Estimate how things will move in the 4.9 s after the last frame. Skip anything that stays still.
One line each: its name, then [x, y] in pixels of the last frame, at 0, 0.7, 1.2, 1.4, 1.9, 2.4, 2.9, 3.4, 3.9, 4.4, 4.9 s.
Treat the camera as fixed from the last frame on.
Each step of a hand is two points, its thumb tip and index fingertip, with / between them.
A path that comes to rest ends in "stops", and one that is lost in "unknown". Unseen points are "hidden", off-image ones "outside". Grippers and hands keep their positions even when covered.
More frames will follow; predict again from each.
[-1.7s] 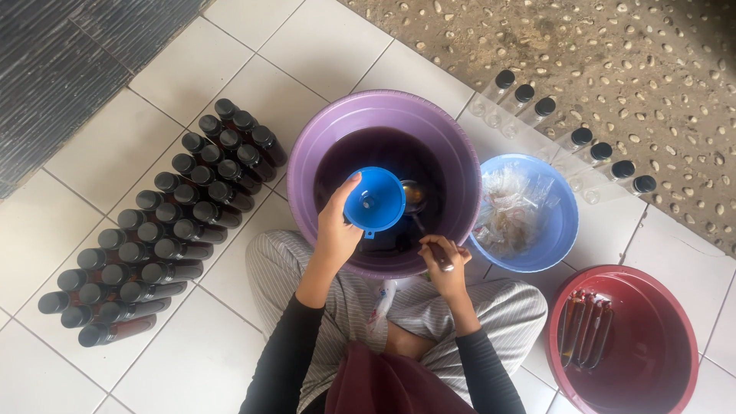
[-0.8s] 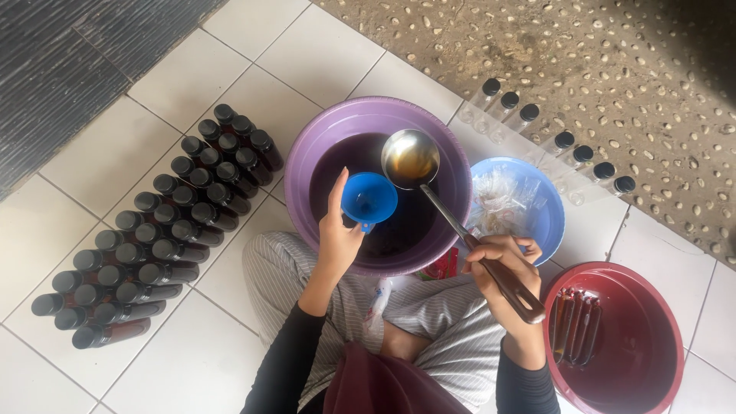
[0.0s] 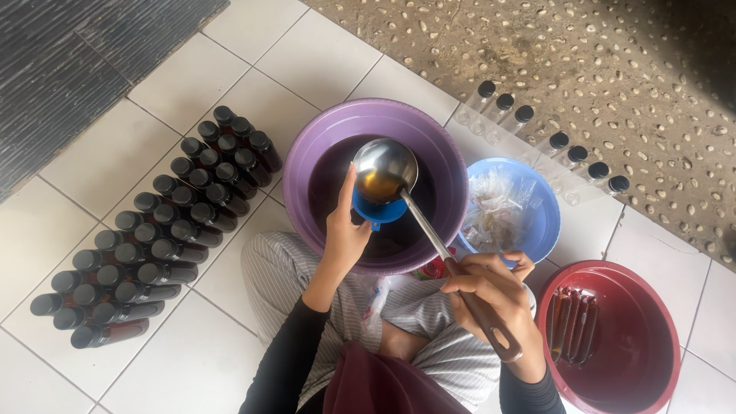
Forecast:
steel ladle with brown handle: [425, 228] [432, 220] [442, 193] [438, 201] [415, 221] [424, 221] [458, 216] [441, 237] [442, 238] [457, 233] [462, 214]
blue plastic funnel: [378, 208] [372, 202] [375, 193] [374, 194] [377, 197] [378, 202] [382, 207] [379, 215] [379, 214] [373, 197] [374, 198]
left hand: [365, 222]/[349, 167] [357, 220]/[340, 168] [368, 210]/[350, 168] [368, 210]/[351, 169] [371, 212]/[354, 172] [372, 217]/[356, 176] [372, 226]/[358, 180] [375, 223]/[353, 178] [383, 216]/[350, 168] [389, 218]/[352, 155] [380, 219]/[352, 160]
right hand: [452, 287]/[447, 294] [452, 295]/[450, 301] [440, 242]/[436, 237] [433, 247]/[431, 240] [427, 245]/[424, 242] [441, 248]/[438, 244] [495, 265]/[492, 263] [490, 297]/[485, 295] [487, 305]/[481, 305] [496, 303]/[490, 301] [493, 259]/[485, 251]

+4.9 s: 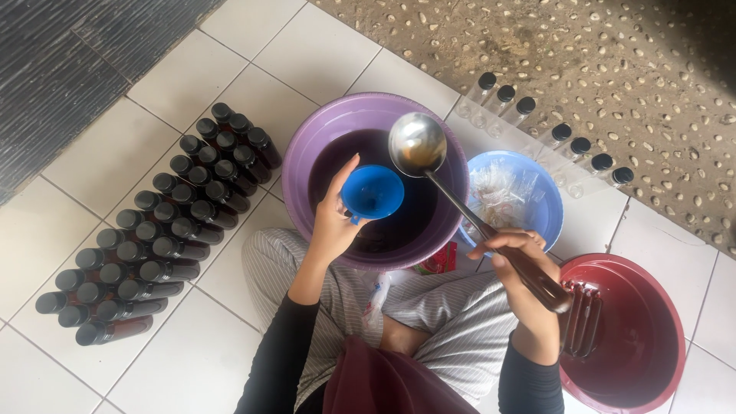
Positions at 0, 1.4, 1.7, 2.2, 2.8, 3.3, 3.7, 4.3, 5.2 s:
steel ladle with brown handle: [458, 205] [503, 237] stops
blue plastic funnel: [373, 192] [483, 212] [486, 208] [496, 216] [528, 227] [511, 240] stops
narrow clear plastic tube bag: hidden hidden hidden hidden [483, 219] [462, 230] [398, 233] [360, 266] [375, 258]
left hand: [380, 213]/[351, 154] [475, 218]/[473, 163] [480, 213]/[478, 170] [481, 221]/[481, 176] [499, 230]/[496, 178] [477, 231]/[468, 181] [411, 227]/[389, 182] [386, 223]/[362, 185] [394, 248]/[385, 193]
right hand: [493, 252]/[485, 244] [485, 261]/[496, 252] [510, 288]/[510, 258] [516, 237]/[513, 237] [523, 244]/[533, 243] [468, 248]/[461, 217] [401, 239]/[385, 223] [380, 233]/[362, 227] [396, 243]/[386, 231]

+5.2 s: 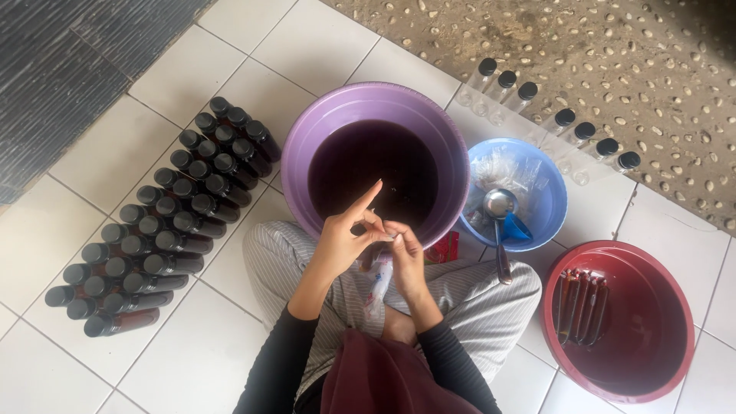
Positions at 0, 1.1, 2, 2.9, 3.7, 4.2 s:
narrow clear plastic tube bag: [375, 248] [392, 243] [392, 252] [419, 246] [425, 296] [419, 275]
left hand: [393, 237]/[382, 182] [428, 237]/[430, 206] [417, 248]/[416, 237] [434, 238]/[417, 243] [431, 280]/[417, 275] [432, 265]/[420, 273]
right hand: [396, 233]/[386, 222] [402, 230]/[408, 227] [402, 236]/[409, 234] [406, 254]/[435, 244] [431, 281]/[414, 300] [401, 290]/[407, 270]

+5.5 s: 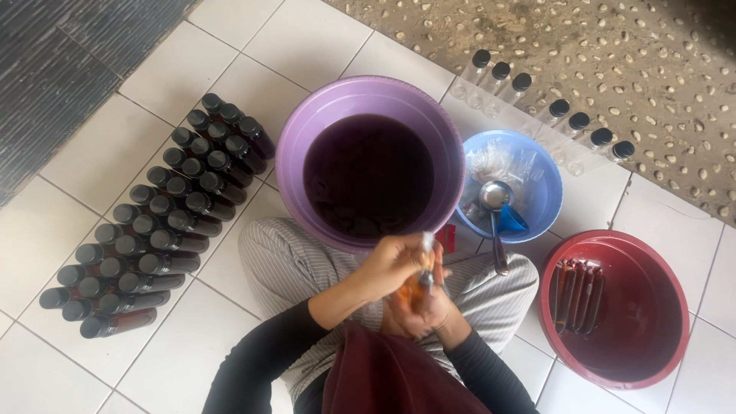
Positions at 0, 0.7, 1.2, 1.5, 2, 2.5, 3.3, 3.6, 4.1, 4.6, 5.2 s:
narrow clear plastic tube bag: [421, 287] [420, 284] [434, 256] [445, 233] [426, 261] [406, 269] [390, 260] [430, 251] [426, 242] [427, 272] [430, 256]
red rubber band: hidden hidden hidden hidden hidden [433, 235] [420, 211] [399, 249] [433, 216] [424, 238] [401, 238]
left hand: [443, 263]/[438, 278] [424, 242]/[423, 262] [453, 231]/[445, 234] [459, 234]/[444, 237] [456, 237]/[445, 243] [433, 236]/[424, 244] [402, 210]/[398, 219] [413, 209]/[417, 216] [416, 213]/[410, 228] [425, 229]/[411, 242] [413, 219]/[406, 225]
right hand: [427, 286]/[413, 306] [415, 297]/[420, 315] [443, 255]/[442, 257] [435, 241]/[437, 237] [437, 239]/[441, 237] [434, 232]/[433, 234] [476, 205]/[475, 219] [410, 263]/[410, 281] [467, 209]/[457, 223] [450, 225]/[447, 239] [396, 239]/[388, 248]

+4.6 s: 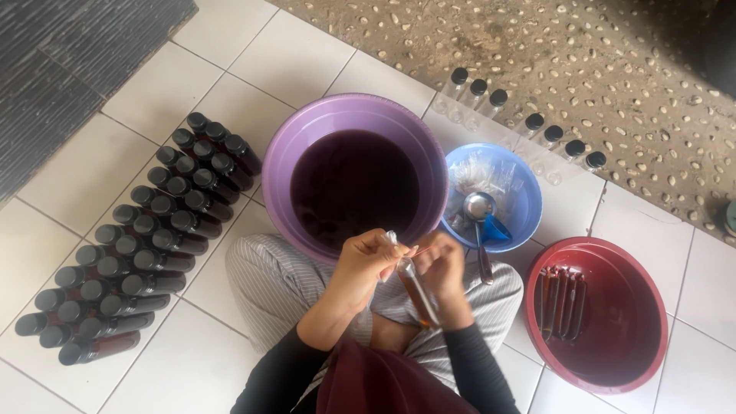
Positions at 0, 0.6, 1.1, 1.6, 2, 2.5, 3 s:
narrow clear plastic tube bag: [415, 290] [418, 273] [412, 253] [441, 278] [466, 248] [494, 348] [422, 235]
red rubber band: [412, 255] [389, 256] [418, 216] [402, 276] [411, 256] [435, 274] [402, 247]
left hand: [411, 247]/[398, 260] [400, 237]/[394, 243] [398, 219]/[388, 218] [405, 260]/[399, 263] [410, 263]/[415, 273] [417, 297]/[413, 299] [414, 247]/[407, 243]
right hand: [436, 241]/[434, 255] [384, 257]/[377, 265] [445, 224]/[435, 225] [408, 291]/[391, 289] [400, 277]/[403, 273] [460, 236]/[472, 234] [399, 274]/[398, 255]

